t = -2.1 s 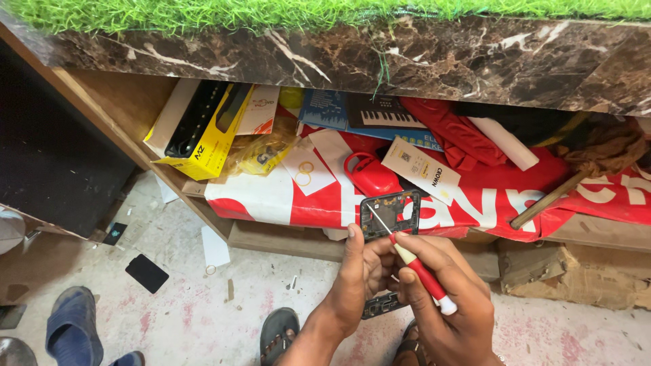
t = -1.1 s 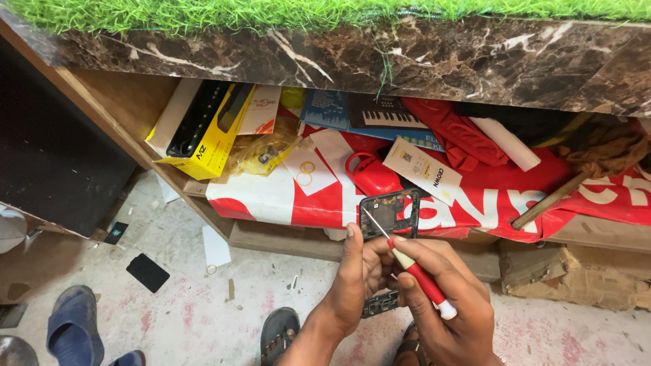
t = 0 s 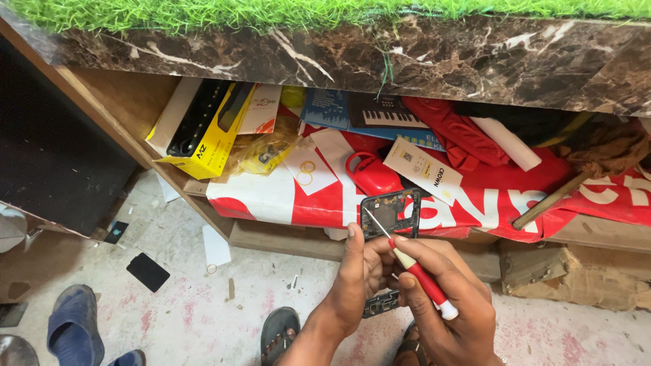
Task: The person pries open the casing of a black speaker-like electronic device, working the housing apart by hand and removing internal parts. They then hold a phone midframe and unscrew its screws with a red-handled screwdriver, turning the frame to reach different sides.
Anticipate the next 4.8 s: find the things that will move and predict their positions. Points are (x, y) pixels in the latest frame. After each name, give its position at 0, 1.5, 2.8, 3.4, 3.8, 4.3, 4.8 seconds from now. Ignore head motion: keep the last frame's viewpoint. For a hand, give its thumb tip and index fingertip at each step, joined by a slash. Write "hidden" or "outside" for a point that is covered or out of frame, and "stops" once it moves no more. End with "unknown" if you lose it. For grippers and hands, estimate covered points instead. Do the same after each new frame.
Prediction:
black phone midframe: (389, 249) (387, 249) (389, 250) (390, 251) (389, 250) (362, 211) (362, 208)
red-handled screwdriver: (414, 267) (412, 268) (413, 268) (415, 270) (414, 269) (457, 240) (424, 236)
left hand: (346, 224)/(417, 251) (344, 225)/(416, 254) (345, 226)/(418, 255) (347, 227)/(419, 253) (347, 227)/(417, 252) (376, 234)/(347, 210) (381, 223)/(355, 213)
right hand: (401, 274)/(403, 241) (399, 275)/(401, 240) (401, 275)/(402, 240) (405, 272)/(407, 241) (404, 273)/(404, 239) (454, 248)/(451, 219) (444, 245)/(419, 228)

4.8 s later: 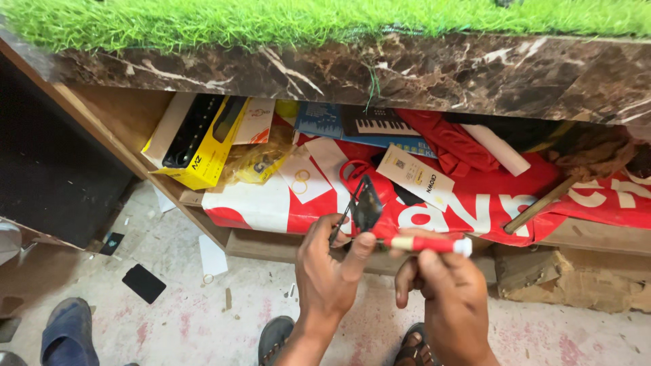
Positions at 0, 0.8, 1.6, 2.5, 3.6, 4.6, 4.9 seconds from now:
black phone midframe: (354, 217) (348, 238) (342, 240) (338, 237) (343, 240) (315, 231) (319, 232)
red-handled screwdriver: (415, 243) (406, 220) (379, 223) (409, 224) (408, 227) (423, 280) (422, 291)
left hand: (373, 231)/(348, 221) (321, 219)/(364, 233) (311, 220)/(361, 234) (305, 219)/(355, 231) (309, 223)/(363, 236) (260, 218)/(348, 217) (262, 219)/(352, 219)
right hand: (435, 251)/(411, 236) (418, 218)/(409, 219) (402, 210)/(383, 221) (432, 218)/(415, 220) (430, 220)/(413, 223) (434, 266)/(425, 271) (427, 272)/(422, 278)

